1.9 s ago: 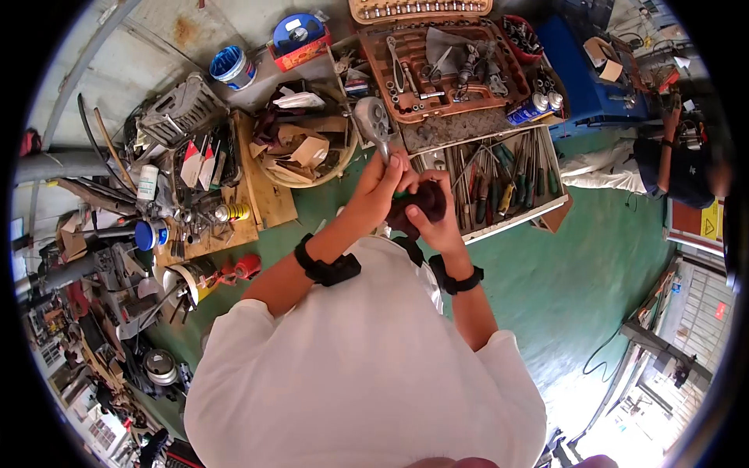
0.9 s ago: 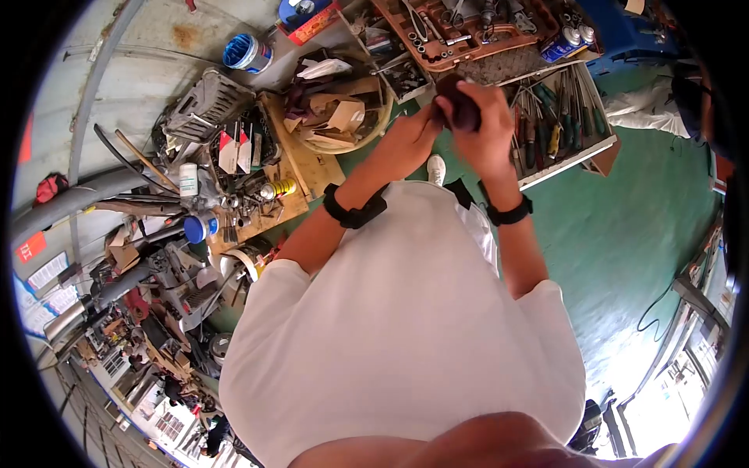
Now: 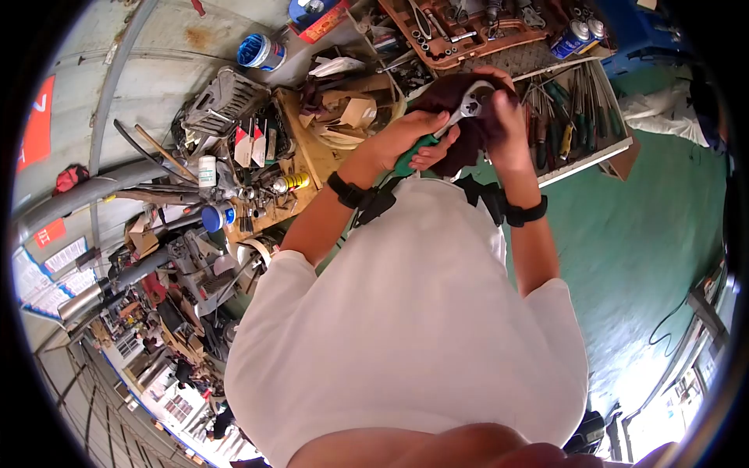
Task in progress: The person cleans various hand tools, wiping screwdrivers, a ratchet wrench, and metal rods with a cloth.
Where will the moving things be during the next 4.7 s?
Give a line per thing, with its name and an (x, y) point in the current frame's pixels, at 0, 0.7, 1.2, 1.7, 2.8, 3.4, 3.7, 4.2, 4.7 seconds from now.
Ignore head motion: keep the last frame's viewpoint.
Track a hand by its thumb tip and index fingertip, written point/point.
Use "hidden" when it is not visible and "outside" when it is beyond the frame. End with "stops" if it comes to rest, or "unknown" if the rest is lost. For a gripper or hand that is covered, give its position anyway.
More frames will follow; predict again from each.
green-handled ratchet wrench: (442, 129) (490, 92) (447, 16) hidden (448, 25) stops
maroon cloth: (462, 119) (521, 105) (557, 161) (519, 196) (501, 166) (512, 142) (474, 147) (431, 146) (448, 135)
left hand: (444, 113)/(449, 143) (499, 105)/(482, 106) (448, 29)/(440, 29) (449, 13)/(439, 17) (453, 121)/(457, 114) (513, 149)/(517, 115) (466, 147)/(480, 135) (425, 151)/(430, 132) (441, 139)/(450, 120)
right hand: (495, 92)/(480, 72) (535, 73)/(532, 73) (588, 149)/(575, 143) (544, 185)/(540, 183) (501, 136)/(506, 138) (522, 114)/(516, 119) (546, 95)/(540, 83) (557, 89)/(557, 79) (564, 109)/(573, 111)

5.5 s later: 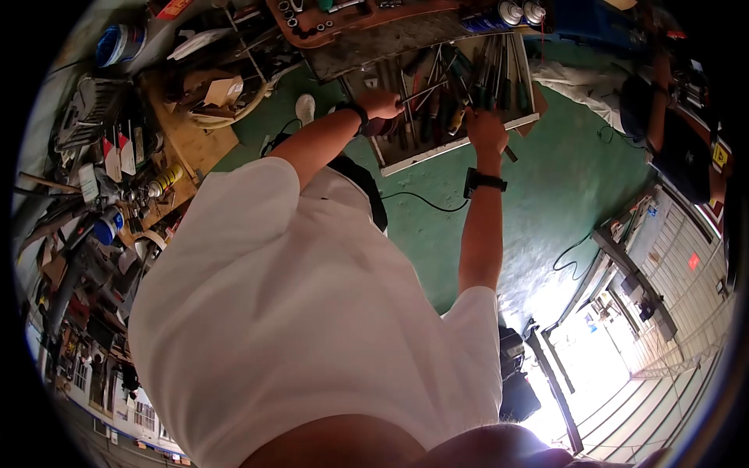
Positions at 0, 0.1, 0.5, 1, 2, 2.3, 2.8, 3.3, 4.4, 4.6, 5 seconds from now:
maroon cloth: (374, 124) (378, 126) (381, 129) (397, 130) (389, 121) (387, 124) (285, 274) (305, 350) (305, 315) (324, 308) (362, 312)
long T-handle socket wrench: (474, 111) (475, 120) (481, 142) (497, 148) (458, 170) (438, 160) (352, 222) (336, 292) (355, 317) (371, 300) (396, 300)
thin metal rod: (421, 92) (423, 97) (433, 110) (441, 98) (408, 98) hidden hidden hidden hidden hidden hidden
left hand: (402, 110)/(395, 98) (403, 111)/(399, 101) (412, 118)/(410, 110) (422, 114)/(417, 104) (399, 92)/(387, 89) (381, 100)/(376, 92) (295, 284)/(280, 270) (298, 349)/(293, 346) (304, 314)/(290, 316) (318, 306)/(317, 304) (366, 312)/(366, 306)
right hand: (467, 110)/(476, 117) (470, 117)/(477, 123) (481, 139)/(482, 141) (498, 170)/(496, 167) (456, 196)/(449, 193) (442, 184)/(437, 192) (369, 241)/(387, 244) (338, 300)/(354, 291) (373, 331)/(396, 316) (391, 317)/(412, 304) (413, 319)/(427, 310)

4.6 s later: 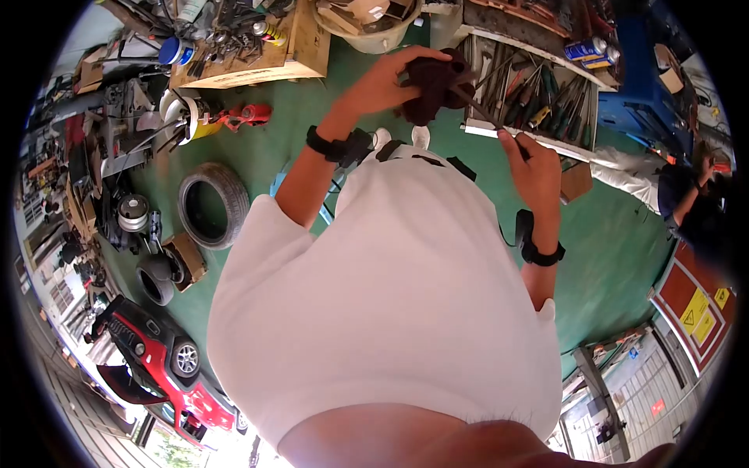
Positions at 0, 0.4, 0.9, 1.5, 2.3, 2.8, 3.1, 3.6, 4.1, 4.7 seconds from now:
maroon cloth: (435, 87) (476, 107) (438, 80) (445, 53) (457, 51) (463, 54) (443, 72) (435, 51) (419, 78) (408, 73)
long T-handle socket wrench: (483, 113) (509, 125) (511, 106) (510, 107) (533, 124) (496, 123) (486, 126) (486, 99) (473, 102) (440, 94)
left hand: (422, 93)/(447, 60) (478, 115)/(492, 91) (461, 52)/(445, 37) (455, 29)/outside (447, 29)/(460, 23) (448, 59)/(484, 26) (438, 76)/(465, 45) (419, 79)/(448, 29) (439, 69)/(435, 52) (417, 57)/(406, 57)
right hand: (500, 137)/(515, 151) (521, 153)/(525, 172) (537, 154)/(553, 155) (535, 155)/(542, 177) (534, 175)/(538, 203) (498, 188)/(515, 207) (500, 178)/(515, 196) (512, 153)/(519, 176) (501, 151)/(508, 170) (481, 140)/(494, 159)

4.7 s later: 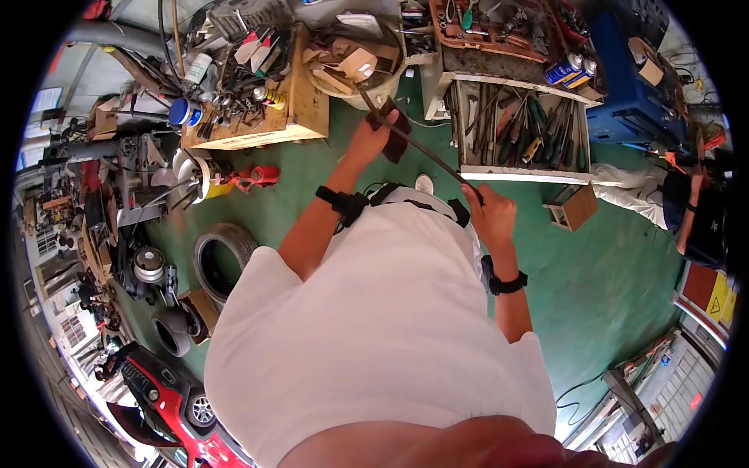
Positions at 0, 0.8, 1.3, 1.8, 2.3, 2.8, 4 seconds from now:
maroon cloth: (392, 131) (394, 129) (407, 165) (413, 148) (421, 125) (440, 168) (445, 109)
long T-handle socket wrench: (421, 149) (442, 142) (463, 155) (473, 146) (473, 139) (500, 149) (467, 172)
left hand: (397, 116)/(389, 115) (408, 120)/(399, 102) (414, 138)/(414, 132) (433, 136)/(428, 119) (442, 117)/(442, 102) (457, 137)/(472, 142) (425, 134)/(424, 56)
right hand: (464, 187)/(479, 204) (478, 196)/(488, 216) (509, 195)/(525, 214) (496, 190)/(516, 206) (483, 193)/(505, 209) (512, 193)/(528, 207) (494, 209)/(498, 219)

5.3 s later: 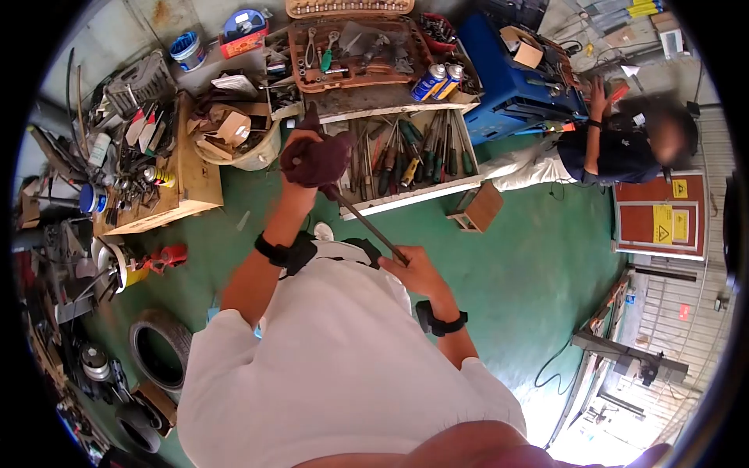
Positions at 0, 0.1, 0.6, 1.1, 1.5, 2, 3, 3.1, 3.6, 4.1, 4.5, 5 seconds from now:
maroon cloth: (318, 158) (323, 152) (321, 148) (288, 150) (251, 101) (258, 121) (236, 155) (233, 155) (249, 108) (247, 134) (253, 138) (277, 133)
long T-handle socket wrench: (363, 219) (369, 216) (354, 206) (334, 184) (278, 161) (290, 160) (280, 186) (279, 187) (271, 170) (301, 181) (308, 166) (296, 168)
left hand: (321, 150)/(318, 143) (335, 146)/(323, 135) (328, 137)/(319, 128) (292, 127)/(295, 139) (259, 94)/(256, 89) (256, 105)/(266, 102) (241, 136)/(243, 147) (234, 150)/(237, 155) (245, 100)/(247, 95) (256, 147)/(256, 130) (267, 151)/(257, 118) (267, 122)/(276, 111)
right hand: (382, 258)/(393, 266) (390, 251)/(398, 260) (378, 242)/(386, 254) (383, 204)/(383, 202) (304, 195)/(312, 202) (325, 185)/(335, 192) (323, 208)/(334, 209) (322, 209)/(332, 211) (293, 206)/(303, 218) (332, 218)/(335, 223) (335, 216)/(343, 229) (306, 198)/(313, 203)

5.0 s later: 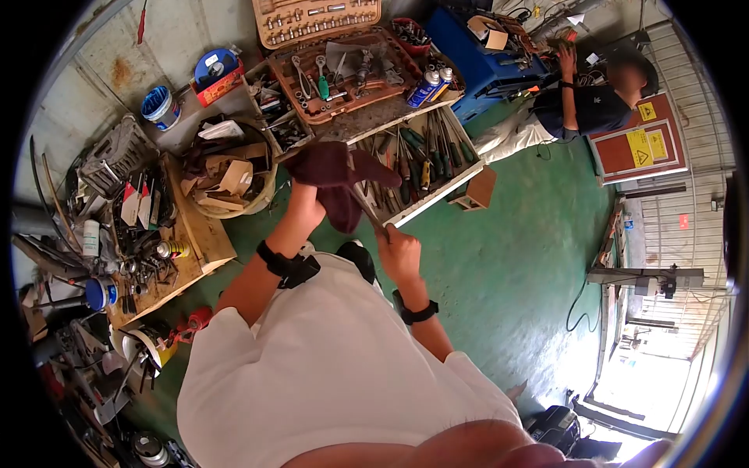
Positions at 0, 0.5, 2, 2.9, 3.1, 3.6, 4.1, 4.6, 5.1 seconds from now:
maroon cloth: (337, 178) (351, 169) (374, 179) (427, 192) (425, 188) (419, 222) (397, 234) (369, 214) (321, 185)
long T-handle socket wrench: (365, 207) (365, 191) (398, 185) (425, 201) (429, 196) (438, 207) (416, 222) (400, 227) (408, 220)
left hand: (325, 169)/(327, 155) (332, 129)/(352, 127) (374, 201)/(381, 178) (425, 194)/(433, 175) (420, 186)/(432, 168) (430, 225)/(437, 188) (388, 235)/(403, 214) (361, 233)/(375, 213) (319, 196)/(315, 172)
right hand: (378, 231)/(385, 235) (374, 230)/(382, 241) (390, 247)/(400, 269) (398, 246)/(402, 267) (400, 239)/(399, 259) (423, 245)/(427, 227) (421, 238)/(428, 224) (429, 225)/(430, 235) (484, 237)/(478, 243)

